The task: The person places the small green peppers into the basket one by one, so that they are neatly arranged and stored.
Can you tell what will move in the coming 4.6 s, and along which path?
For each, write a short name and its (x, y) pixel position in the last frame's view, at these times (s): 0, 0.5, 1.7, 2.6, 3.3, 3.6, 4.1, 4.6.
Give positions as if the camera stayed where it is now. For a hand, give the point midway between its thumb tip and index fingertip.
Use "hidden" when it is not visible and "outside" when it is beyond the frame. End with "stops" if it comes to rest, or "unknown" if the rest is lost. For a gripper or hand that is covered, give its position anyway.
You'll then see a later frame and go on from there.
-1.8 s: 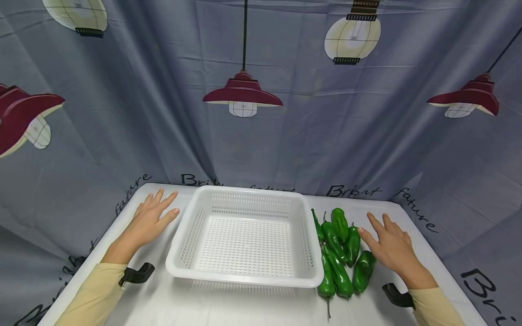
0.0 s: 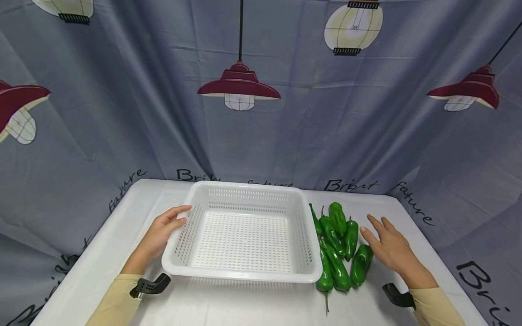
small green pepper: (361, 264) (361, 264) (361, 264) (359, 263) (359, 263) (359, 263) (361, 254) (357, 236)
right hand: (372, 223) (382, 228) (373, 246) (365, 248) (365, 247) (366, 246) (368, 239) (362, 220)

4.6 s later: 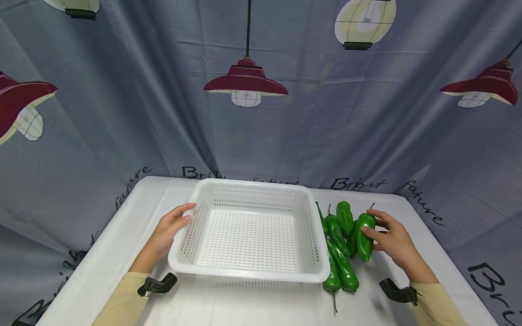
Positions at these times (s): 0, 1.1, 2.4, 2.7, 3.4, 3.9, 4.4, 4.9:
small green pepper: (365, 236) (290, 211) (225, 220) (220, 223) (212, 229) (209, 231) (209, 232) (214, 232)
right hand: (370, 220) (291, 195) (227, 208) (221, 211) (213, 218) (214, 218) (216, 217) (246, 206)

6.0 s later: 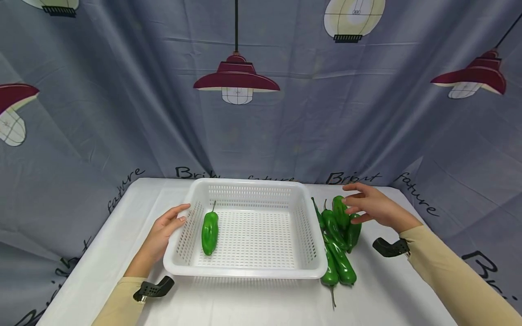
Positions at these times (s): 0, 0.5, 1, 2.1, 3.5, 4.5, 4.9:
small green pepper: (353, 233) (353, 233) (353, 233) (353, 233) (351, 232) (355, 229) (356, 219)
right hand: (347, 194) (370, 205) (371, 214) (362, 222) (356, 221) (361, 218) (360, 207)

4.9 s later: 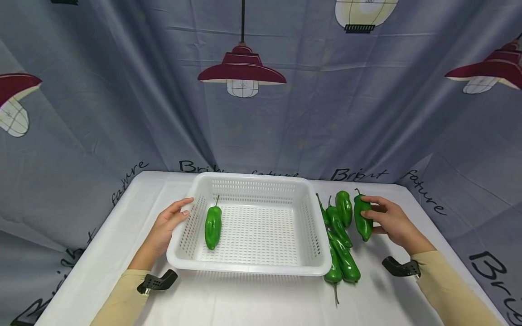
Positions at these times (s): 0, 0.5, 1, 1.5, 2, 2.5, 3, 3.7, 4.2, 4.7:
small green pepper: (363, 217) (346, 214) (318, 211) (278, 211) (256, 212) (241, 220) (236, 223) (231, 227) (225, 230) (224, 230)
right hand: (366, 205) (348, 202) (318, 199) (278, 201) (256, 203) (241, 211) (236, 214) (230, 218) stops

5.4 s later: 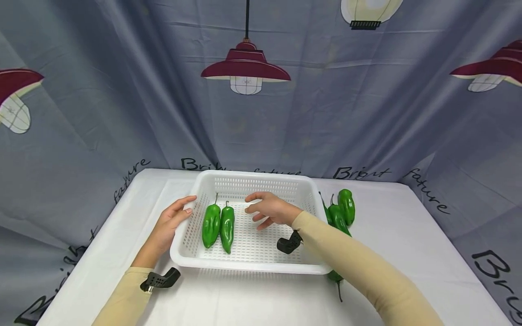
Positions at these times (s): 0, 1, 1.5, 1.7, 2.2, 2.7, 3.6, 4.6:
right hand: (250, 206) (336, 183) (361, 181) (360, 181) (358, 186) (353, 193) (348, 201) (351, 202)

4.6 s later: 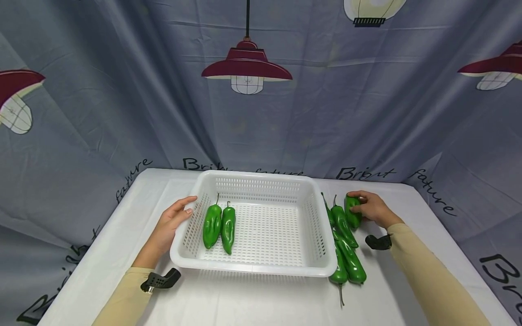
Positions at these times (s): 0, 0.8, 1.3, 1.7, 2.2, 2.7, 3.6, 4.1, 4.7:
small green pepper: (353, 212) (348, 198) (330, 192) (307, 194) (276, 207) (261, 214) (248, 223) stops
right hand: (355, 203) (349, 187) (331, 180) (308, 183) (276, 199) (261, 206) (246, 215) stops

